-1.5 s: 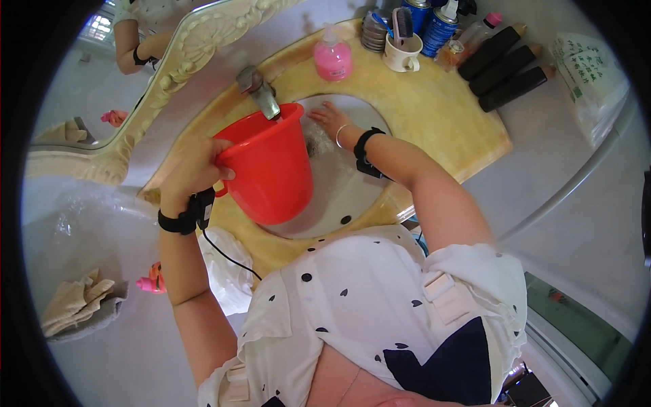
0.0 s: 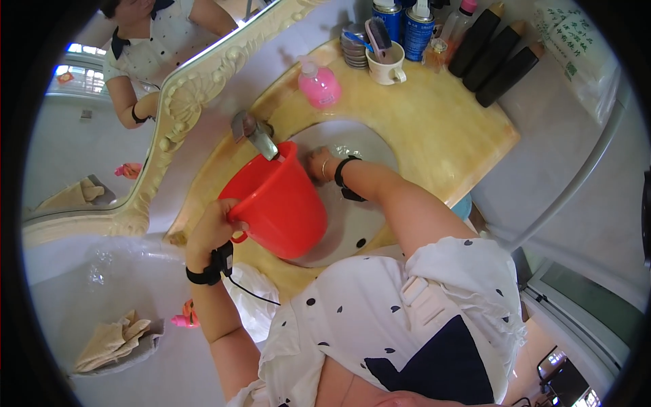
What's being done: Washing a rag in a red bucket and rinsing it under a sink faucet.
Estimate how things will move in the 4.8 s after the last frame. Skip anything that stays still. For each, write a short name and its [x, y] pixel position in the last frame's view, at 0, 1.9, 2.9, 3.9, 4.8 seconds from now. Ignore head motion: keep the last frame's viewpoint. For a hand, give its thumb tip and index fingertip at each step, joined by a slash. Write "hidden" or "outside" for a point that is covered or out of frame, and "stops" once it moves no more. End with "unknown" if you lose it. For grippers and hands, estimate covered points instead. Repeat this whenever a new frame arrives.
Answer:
red plastic bucket: [275, 201] [256, 232] [258, 227] [261, 223] [299, 205]
left hand: [244, 227]/[245, 217] [241, 261]/[245, 250] [245, 256]/[245, 246] [242, 243]/[250, 235] [271, 194]/[280, 190]
right hand: [319, 177]/[314, 171] [276, 192]/[281, 205] [360, 188]/[362, 181] [354, 184]/[357, 181] [373, 168]/[369, 170]

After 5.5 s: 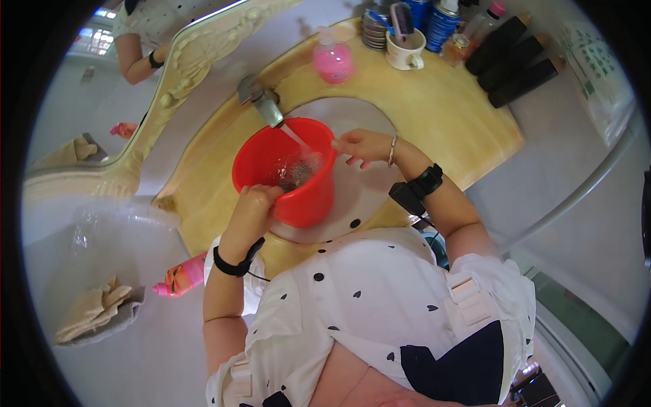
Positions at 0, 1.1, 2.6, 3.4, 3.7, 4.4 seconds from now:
red plastic bucket: [286, 171] [247, 206] [209, 265] [197, 227] [184, 216] [205, 239]
left hand: [275, 206]/[280, 201] [254, 256]/[259, 245] [174, 264]/[171, 249] [167, 230]/[162, 218] [157, 219]/[153, 209] [174, 239]/[167, 227]
right hand: [333, 145]/[338, 155] [290, 199]/[296, 197] [214, 242]/[244, 228] [215, 192]/[232, 185] [200, 183]/[215, 177] [224, 207]/[241, 198]

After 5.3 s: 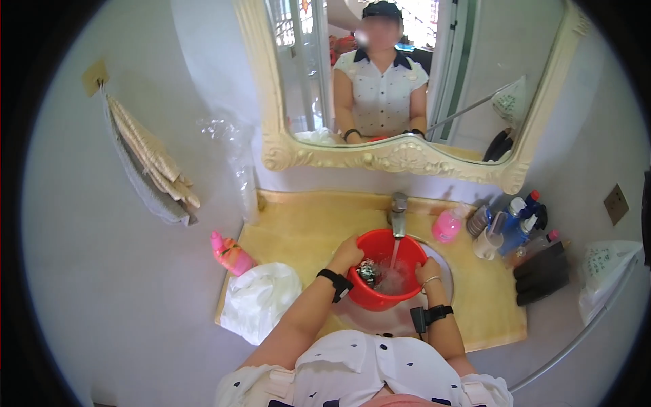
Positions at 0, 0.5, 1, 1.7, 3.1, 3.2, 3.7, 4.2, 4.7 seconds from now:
red plastic bucket: [387, 270] [406, 258] [403, 258] [403, 256] [384, 263] [383, 265] [373, 270] stops
left hand: [358, 250]/[360, 240] [381, 238]/[379, 231] [377, 238]/[377, 231] unknown
right hand: [418, 263]/[425, 265] [437, 251]/[442, 253] unknown

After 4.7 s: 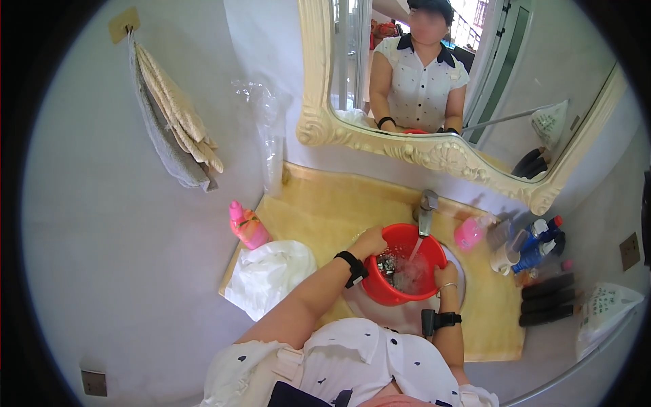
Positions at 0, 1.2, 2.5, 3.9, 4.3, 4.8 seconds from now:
red plastic bucket: [403, 265] [427, 258] [430, 261] [445, 255] [439, 256] [440, 253]
chrome faucet lever: [429, 199] [429, 199] [442, 201] [475, 197] [464, 198] [459, 191]
left hand: [380, 242]/[383, 234] [405, 235]/[404, 230] [411, 239]/[413, 234] [423, 234]/[419, 228] stops
right hand: [435, 266]/[442, 266] [457, 258]/[461, 258] [456, 225]/[462, 199] [484, 239]/[494, 228] [466, 201]/[468, 193] [467, 202]/[468, 200]

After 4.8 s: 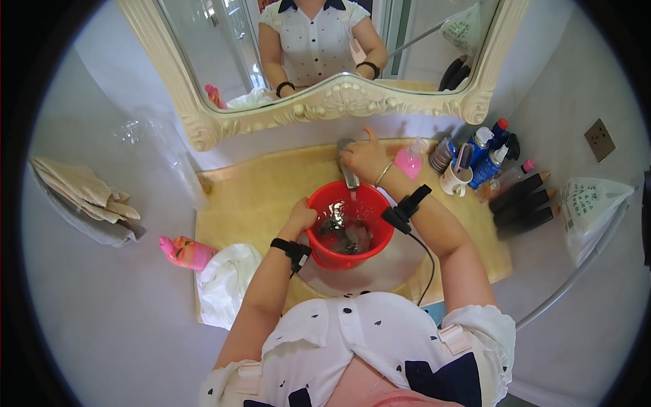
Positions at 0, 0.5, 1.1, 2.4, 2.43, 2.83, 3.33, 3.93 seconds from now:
red plastic bucket: [348, 224] [340, 232] [335, 248] [348, 240] [345, 242] [302, 292] [266, 350] [333, 352]
chrome faucet lever: [346, 149] [338, 150] [341, 166] [348, 156] stops
left hand: [313, 211]/[313, 204] [304, 220]/[304, 212] [300, 232]/[301, 227] [314, 224]/[312, 225] [309, 226]/[308, 227] [251, 292]/[248, 287] [227, 358]/[238, 354] [241, 353]/[249, 334]
right hand: [347, 163]/[349, 160] [333, 164]/[338, 162] [330, 183]/[332, 179] [389, 221]/[381, 229] [388, 223]/[379, 230] [347, 277]/[343, 260] [303, 352]/[302, 335] [371, 337]/[374, 318]

